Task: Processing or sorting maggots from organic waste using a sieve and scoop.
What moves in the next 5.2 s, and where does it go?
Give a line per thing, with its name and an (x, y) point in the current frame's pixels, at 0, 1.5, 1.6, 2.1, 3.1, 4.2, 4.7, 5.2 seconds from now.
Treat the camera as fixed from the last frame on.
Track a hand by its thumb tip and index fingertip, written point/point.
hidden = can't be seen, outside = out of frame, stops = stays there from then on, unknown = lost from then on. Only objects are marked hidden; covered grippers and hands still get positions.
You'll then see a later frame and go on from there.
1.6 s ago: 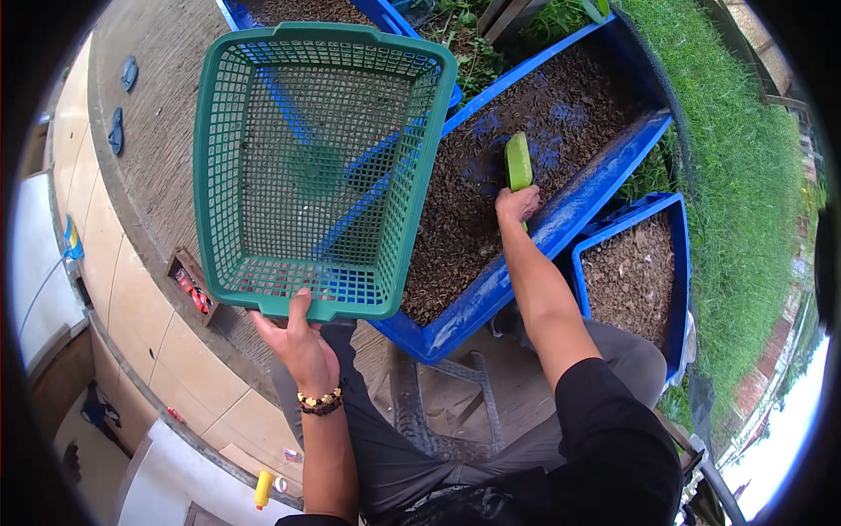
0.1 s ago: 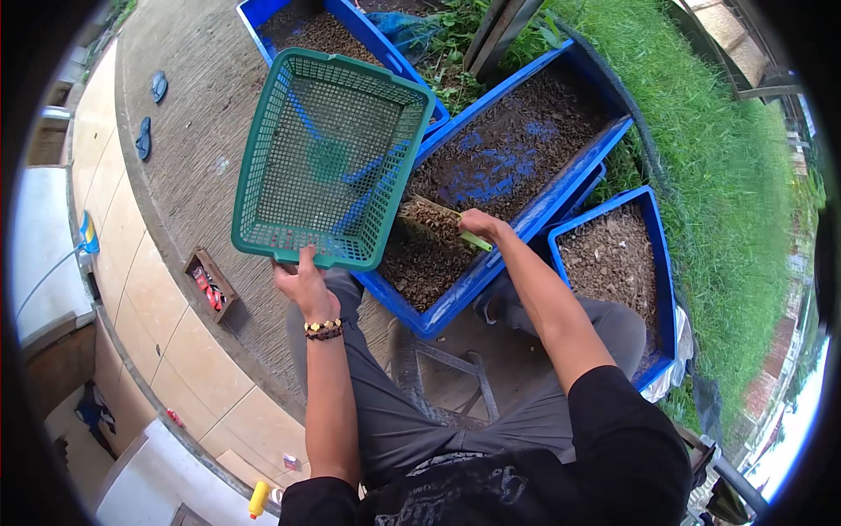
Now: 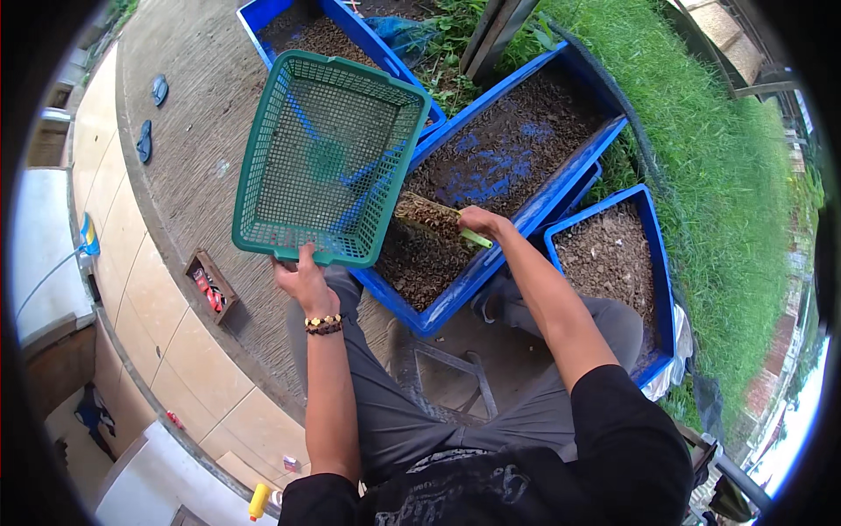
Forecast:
green plastic sieve basket: (328, 160) (422, 232) (430, 227) (412, 230) (412, 234) (421, 232) (424, 231) (418, 213)
lime green scoop: (438, 217) (487, 211) (517, 181) (477, 181) (482, 187) (493, 188) (512, 183) (561, 215)
left hand: (304, 247)/(284, 240) (370, 264)/(365, 247) (376, 260)/(373, 247) (361, 260)/(363, 258) (368, 273)/(375, 267) (379, 272)/(378, 271) (382, 280)/(369, 276) (382, 272)/(371, 267)
right hand: (451, 228)/(453, 229) (521, 212)/(532, 199) (533, 203)/(542, 195) (494, 204)/(501, 196) (499, 208)/(501, 202) (503, 212)/(507, 207) (500, 206)/(506, 202) (535, 205)/(537, 212)

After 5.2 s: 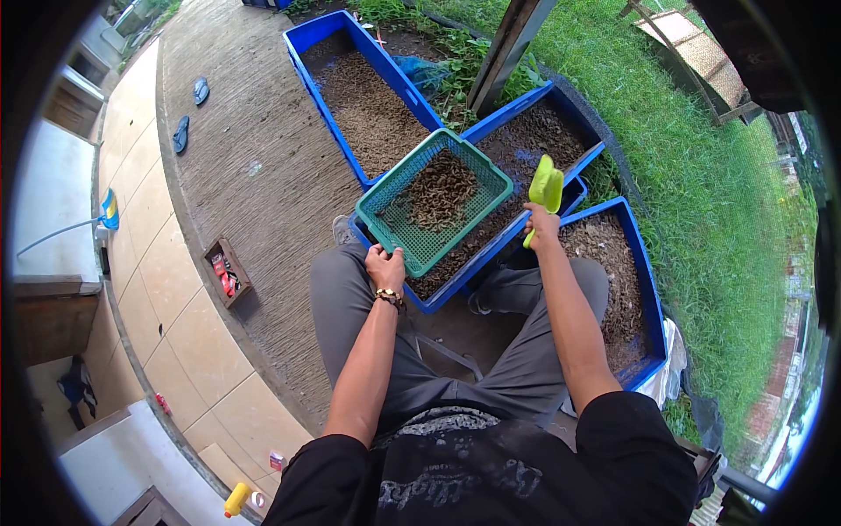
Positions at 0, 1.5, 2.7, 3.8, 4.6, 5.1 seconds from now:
green plastic sieve basket: (434, 201) (456, 203) (482, 203) (466, 205) (485, 208) (469, 215)
lime green scoop: (544, 192) (498, 227) stops
left hand: (400, 248)/(391, 244) (370, 232)/(396, 226) (377, 230)/(412, 226) (380, 229)/(416, 225) (398, 230)/(425, 229) (397, 231)/(424, 232)
right hand: (528, 200)/(530, 207) (492, 234)/(493, 235) (497, 237)/(498, 239) (490, 237)/(493, 237) (500, 241)/(501, 243) (496, 244)/(496, 245)

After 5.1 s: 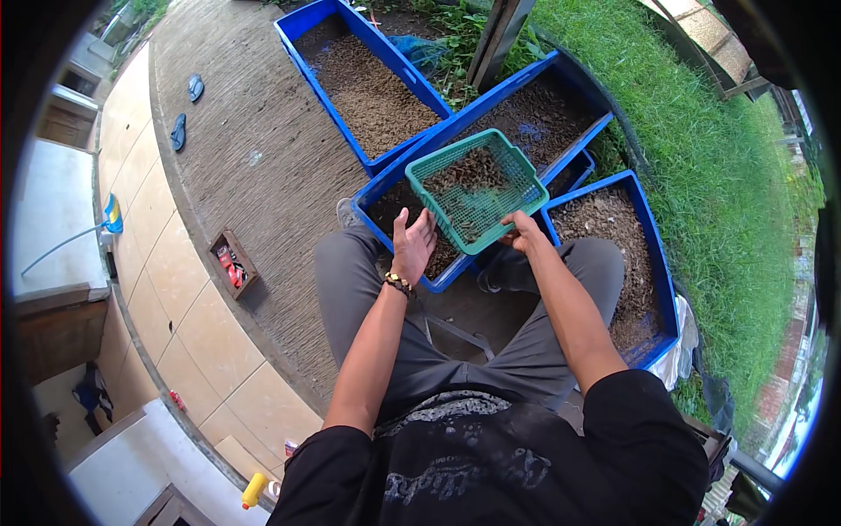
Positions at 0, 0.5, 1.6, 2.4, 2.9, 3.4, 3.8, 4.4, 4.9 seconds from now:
green plastic sieve basket: (476, 191) (471, 190) (474, 168) (480, 205) (468, 188) (455, 193) (455, 196) (452, 194) (451, 191)
left hand: (402, 209)/(430, 210) (402, 210)/(428, 210) (405, 209)/(426, 208) (456, 242)/(452, 253) (455, 238)/(452, 254) (456, 248)/(446, 258) (455, 248)/(445, 256) (458, 249)/(448, 251) (454, 248)/(449, 251)
right hand: (504, 220)/(505, 221) (502, 218)/(504, 221) (502, 201)/(506, 204) (501, 201)/(529, 194) (454, 183)/(491, 141) (449, 208)/(446, 151) (451, 214)/(451, 155) (458, 221)/(447, 165) (457, 220)/(454, 165)

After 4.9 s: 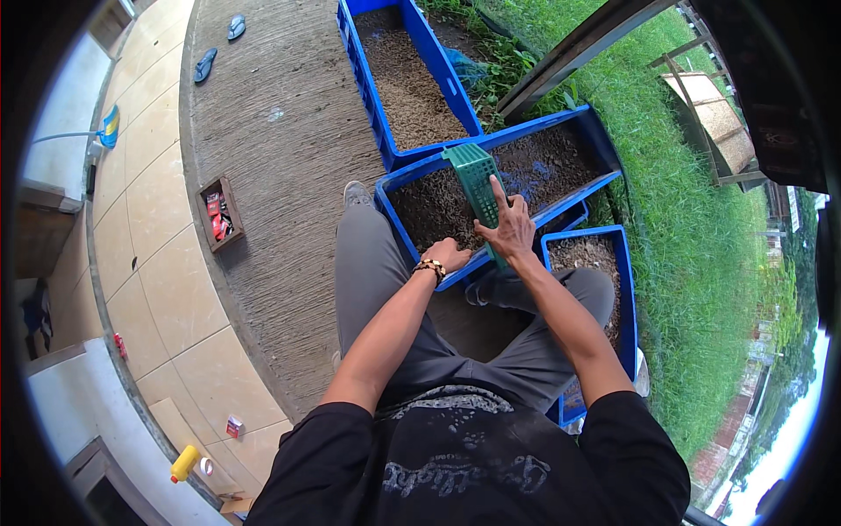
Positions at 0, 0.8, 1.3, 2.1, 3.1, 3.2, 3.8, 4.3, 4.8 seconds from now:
green plastic sieve basket: (480, 199) (654, 259) (588, 373) stops
long blue tub of dark compost: (498, 189) (498, 189) (498, 189) (490, 179) (500, 207) (481, 209) (486, 205) (482, 192) (437, 167)
left hand: (465, 252)/(456, 254) (440, 218)/(440, 218) (425, 240)/(427, 235) (400, 230)/(379, 224) (398, 234)/(393, 233) (383, 237)/(378, 238) (394, 207)/(388, 207) (378, 162)/(371, 164) (287, 130)/(282, 135)
right hand: (479, 225)/(496, 176) (646, 291)/(634, 288) (577, 395)/(571, 392) (589, 345)/(586, 344) (583, 209)/(588, 218) (567, 215)/(567, 218) (574, 206)/(574, 210) (575, 202)/(575, 204) (531, 188)/(537, 190)

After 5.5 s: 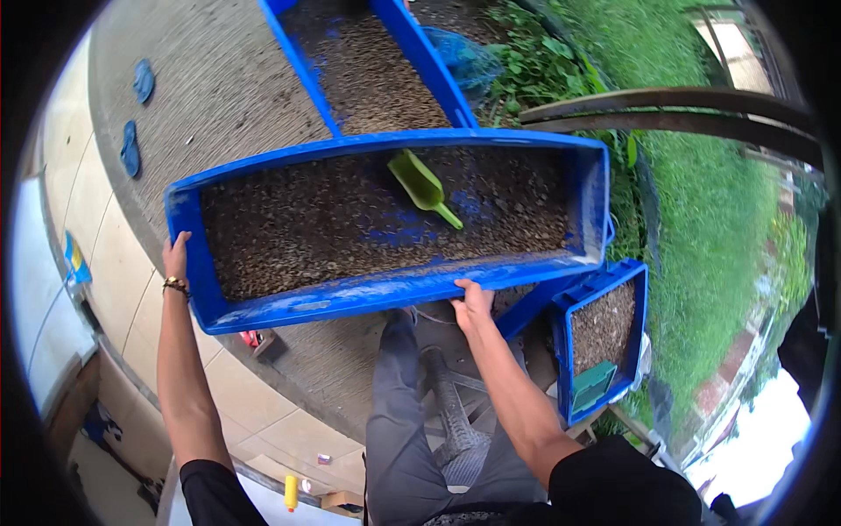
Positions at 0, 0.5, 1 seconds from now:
long blue tub of dark compost: (390, 221) (429, 194) (467, 191)
left hand: (192, 229)/(190, 230) (258, 281)/(231, 287) (359, 269)/(355, 267)
right hand: (456, 284)/(479, 268) (437, 266)/(470, 256) (473, 271)/(468, 270)

